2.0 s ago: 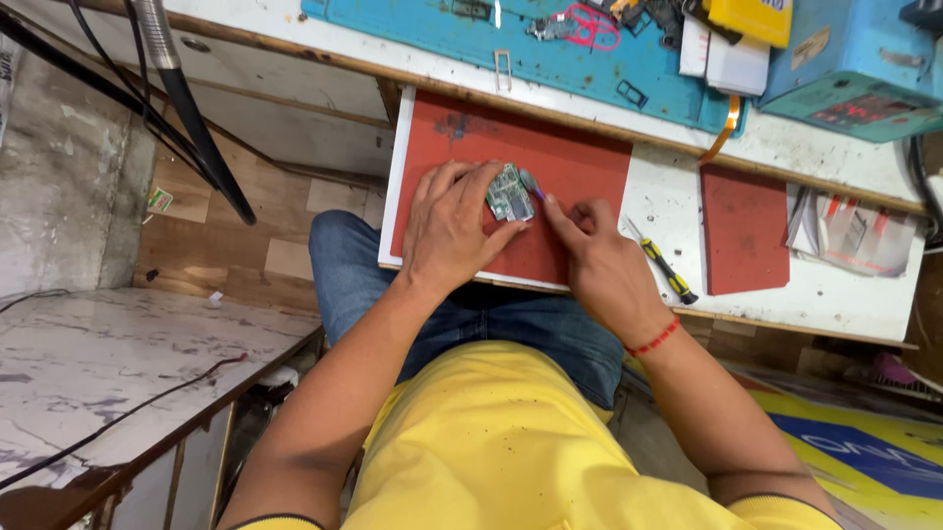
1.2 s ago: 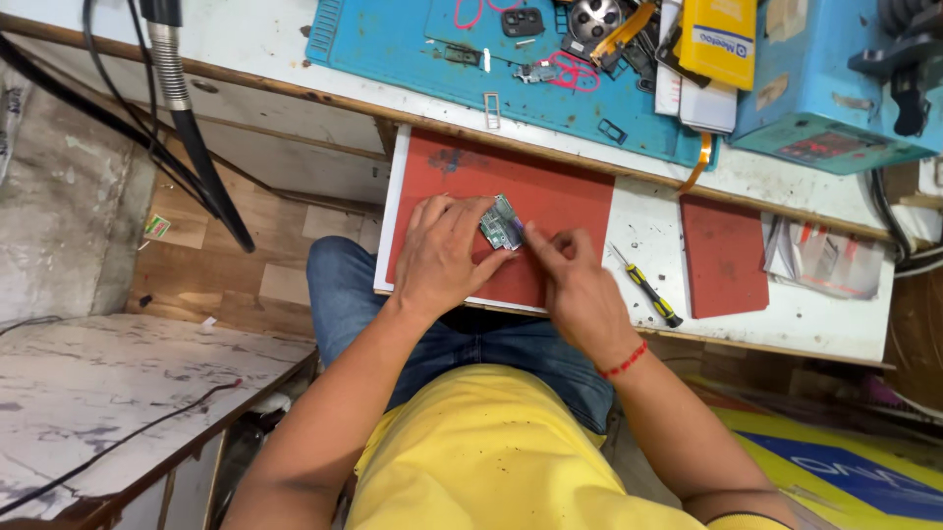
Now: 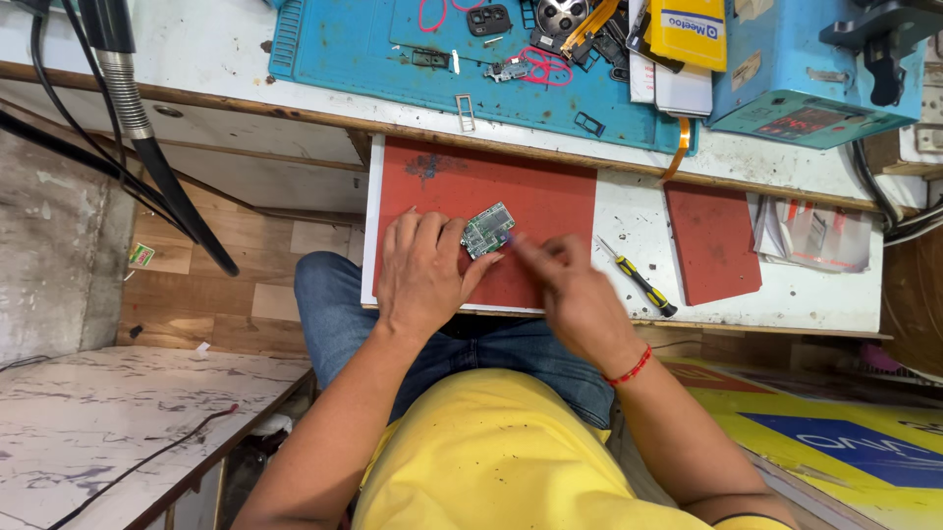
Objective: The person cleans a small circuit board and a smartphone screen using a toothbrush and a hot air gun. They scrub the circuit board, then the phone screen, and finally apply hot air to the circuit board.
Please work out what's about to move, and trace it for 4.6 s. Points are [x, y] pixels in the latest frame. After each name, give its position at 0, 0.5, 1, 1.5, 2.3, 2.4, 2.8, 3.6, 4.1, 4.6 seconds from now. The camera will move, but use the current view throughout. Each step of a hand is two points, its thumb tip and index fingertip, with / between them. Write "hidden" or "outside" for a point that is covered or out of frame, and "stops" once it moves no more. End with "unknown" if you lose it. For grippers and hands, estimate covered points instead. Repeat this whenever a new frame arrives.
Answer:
purple and teal toothbrush: [519, 247] [505, 255] [619, 175] [673, 118] [890, 135] outside outside outside outside [873, 241]
small black SIM tray: [589, 124] [589, 124] [589, 124] [601, 125] [828, 78] [838, 77] [883, 75] outside [912, 110] [940, 129]
left hand: [499, 259]/[460, 225] [492, 260]/[465, 224] [496, 262]/[465, 231] [497, 258]/[463, 227] [490, 265]/[460, 234] [491, 268]/[462, 236] [483, 273]/[454, 237] stops
right hand: [551, 290]/[515, 240] [542, 284]/[506, 244] [591, 188]/[604, 160] [624, 132]/[619, 145] [825, 102]/[814, 123] [888, 109]/[881, 129] outside outside [923, 108]/[941, 115] [916, 136]/outside

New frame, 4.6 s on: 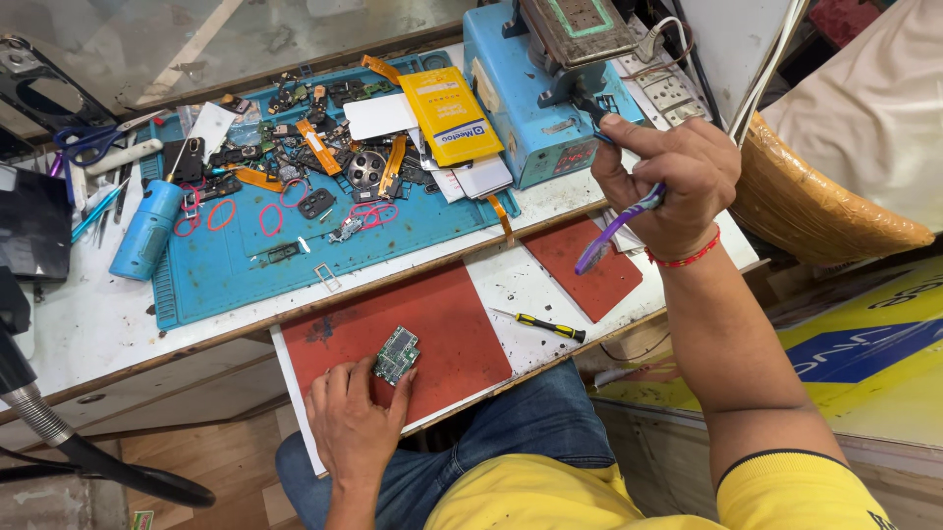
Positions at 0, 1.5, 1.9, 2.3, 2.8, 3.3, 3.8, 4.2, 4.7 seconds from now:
purple and teal toothbrush: [626, 216] hidden hidden [555, 325] [533, 333] [541, 305] [495, 339] [500, 327] [534, 277]
small black SIM tray: [600, 132] hidden hidden [482, 292] [477, 313] [472, 329] [460, 370] [480, 354] [507, 333]
smartphone with damaged screen: hidden hidden hidden [469, 327] [442, 341] [399, 362] [367, 351] [406, 337] [472, 356]
left hand: [411, 375]/[372, 359] [500, 337]/[476, 318] [498, 349]/[475, 324] [469, 366]/[432, 317] [428, 355]/[418, 337] [372, 346]/[392, 332] [353, 358]/[342, 336] [404, 339]/[358, 339] [453, 401]/[455, 364]

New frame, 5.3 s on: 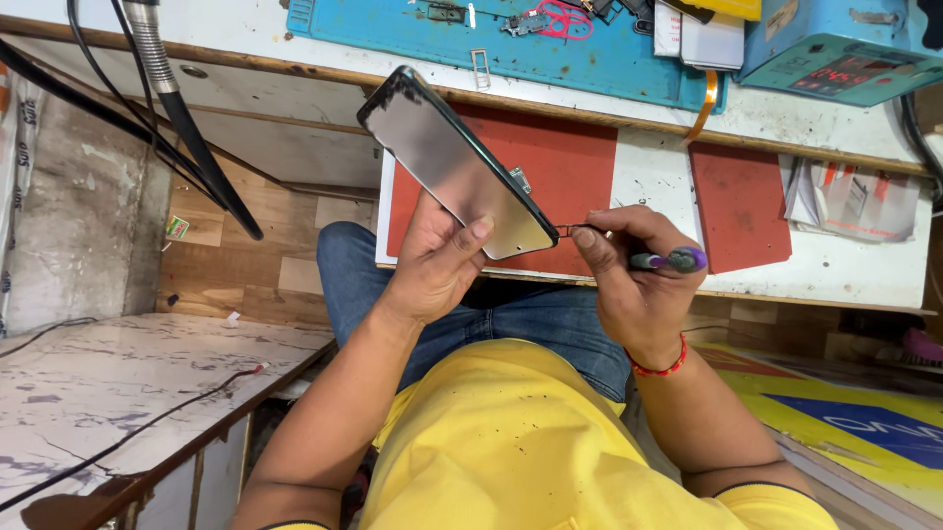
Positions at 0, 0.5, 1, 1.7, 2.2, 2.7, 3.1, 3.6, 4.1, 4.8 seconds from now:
purple and teal toothbrush: [663, 261] [633, 271] [632, 244] [636, 286] [605, 269] [574, 291] [653, 315] [608, 312] [587, 321] [622, 320]
small black SIM tray: [570, 231] [569, 228] [567, 227] [565, 250] [560, 247] [558, 259] [557, 269] [534, 271] [535, 267] [555, 253]
smartphone with damaged screen: [458, 165] [469, 176] [470, 177] [464, 185] [475, 190] [443, 191] [438, 180] [454, 192] [452, 192] [436, 188]
left hand: [483, 224]/[472, 162] [496, 234]/[486, 177] [495, 233]/[487, 193] [488, 246]/[480, 186] [497, 251]/[492, 212] [516, 241]/[484, 188] [476, 237]/[461, 175] [485, 252]/[470, 194] [500, 254]/[479, 192] [504, 247]/[468, 177]
right hand: [582, 236]/[595, 224] [575, 234]/[586, 222] [573, 230]/[584, 214] [578, 254]/[577, 244] [573, 258]/[566, 239] [544, 257]/[540, 246] [569, 271]/[573, 255] [550, 273]/[550, 266] [545, 278]/[543, 261] [548, 249]/[577, 239]

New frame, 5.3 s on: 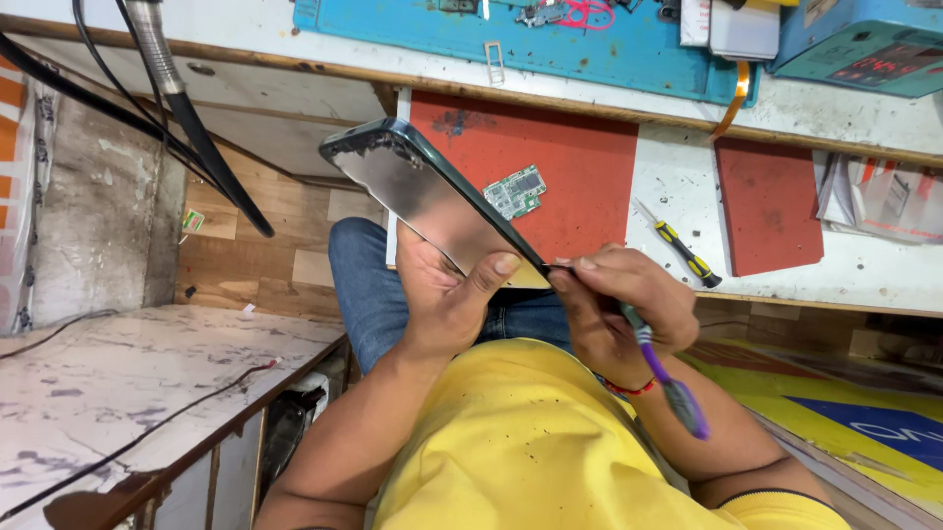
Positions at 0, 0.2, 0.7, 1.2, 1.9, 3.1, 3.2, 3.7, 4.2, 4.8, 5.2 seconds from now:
purple and teal toothbrush: [644, 339] [705, 397] [636, 347] [628, 353] [616, 350] [602, 272] [603, 296] [688, 316] [642, 345] [572, 361] [613, 321]
small black SIM tray: [557, 266] [589, 292] [542, 301] [546, 299] [547, 274] [525, 235] [530, 248] [584, 260] [543, 291] [548, 276] [550, 266]
smartphone with damaged screen: [436, 206] [437, 225] [439, 216] [449, 204] [450, 196] [420, 181] [424, 185] [437, 215] [454, 207] [460, 211] [426, 202]
left hand: [511, 258]/[471, 186] [507, 274]/[478, 213] [471, 275]/[460, 207] [487, 281]/[473, 187] [515, 264]/[476, 199] [495, 244]/[438, 181] [497, 248]/[444, 181] [488, 287]/[465, 199] [497, 287]/[474, 209] [516, 286]/[480, 196] [511, 271]/[457, 190]
right hand: [559, 271]/[582, 267] [614, 294]/[643, 296] [563, 310]/[585, 300] [551, 306]/[581, 300] [549, 273]/[572, 280] [527, 248]/[546, 242] [533, 256]/[556, 248] [579, 288]/[600, 239] [564, 297]/[561, 286] [554, 298]/[552, 286] [548, 269]/[579, 236]

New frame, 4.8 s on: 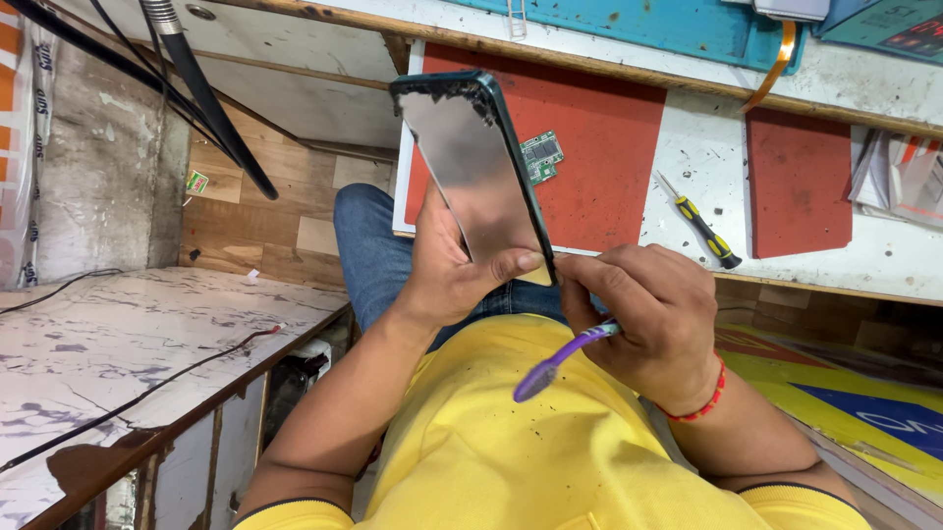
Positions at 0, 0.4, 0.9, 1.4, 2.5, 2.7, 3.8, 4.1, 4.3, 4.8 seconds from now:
purple and teal toothbrush: [586, 339] [632, 298] [635, 282] [679, 285] [599, 329] [608, 345] [579, 310] [630, 329] [648, 319] [632, 301]
small black SIM tray: [564, 249] [568, 238] [557, 218] [570, 214] [529, 283] [530, 285] [535, 244] [550, 247] [553, 240] [548, 225]
smartphone with damaged screen: [474, 177] [440, 163] [436, 155] [435, 152] [450, 179] [446, 172] [428, 174] [416, 187] [417, 179] [423, 178]
left hand: [531, 258]/[496, 162] [528, 240]/[473, 153] [523, 220]/[464, 147] [508, 224]/[457, 150] [469, 277]/[477, 187] [475, 274]/[473, 180] [510, 258]/[466, 167] [514, 253]/[443, 164] [518, 247]/[436, 162] [516, 236]/[431, 165]
right hand: [570, 273]/[570, 259] [565, 242]/[601, 207] [557, 233]/[576, 219] [586, 213]/[620, 204] [541, 286]/[553, 278] [541, 292]/[556, 285] [538, 262]/[548, 246] [552, 252]/[576, 248] [551, 251]/[572, 239] [550, 234]/[571, 224]

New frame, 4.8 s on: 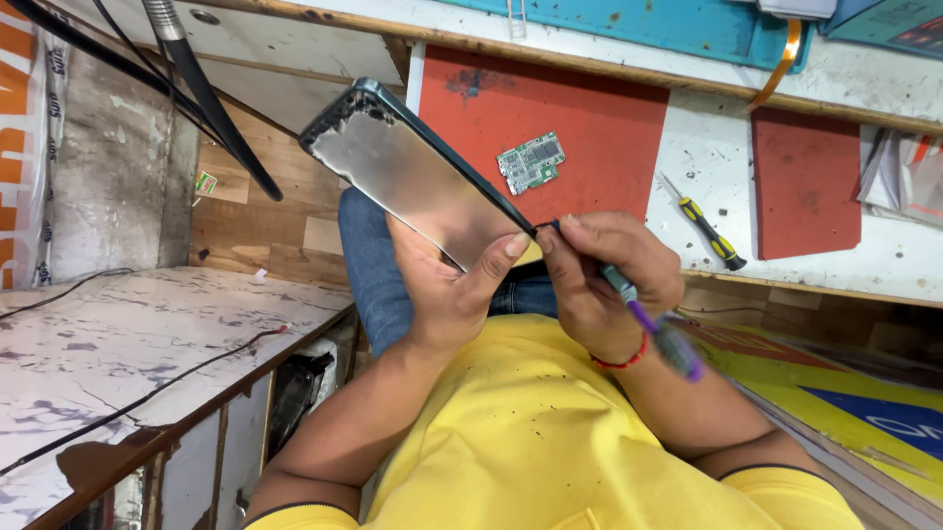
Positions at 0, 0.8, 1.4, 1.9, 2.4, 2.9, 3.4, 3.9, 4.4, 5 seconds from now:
purple and teal toothbrush: [632, 302] [631, 283] [572, 329] [581, 272] [631, 296] [579, 295] [638, 283] [621, 266] [710, 286] [654, 318]
small black SIM tray: [547, 225] [544, 213] [517, 247] [526, 243] [548, 241] [527, 217] [581, 206] [594, 207] [664, 209] [621, 244]
smartphone with damaged screen: [420, 178] [411, 167] [422, 179] [423, 195] [402, 186] [438, 194] [503, 217] [526, 219] stops
left hand: [514, 236]/[429, 164] [505, 225]/[419, 157] [508, 226]/[434, 151] [512, 225]/[428, 176] [477, 220]/[428, 168] [502, 231]/[456, 180] [522, 252]/[490, 201] [569, 230]/[584, 209] [575, 216]/[587, 208] [577, 228]/[583, 215]
right hand: [549, 234]/[569, 224] [542, 223]/[564, 217] [520, 251]/[533, 237] [540, 250]/[542, 243] [556, 245]/[573, 242] [519, 251]/[532, 216] [582, 225]/[595, 210] [608, 234]/[608, 214] [668, 218]/[670, 209] [634, 245]/[638, 248]

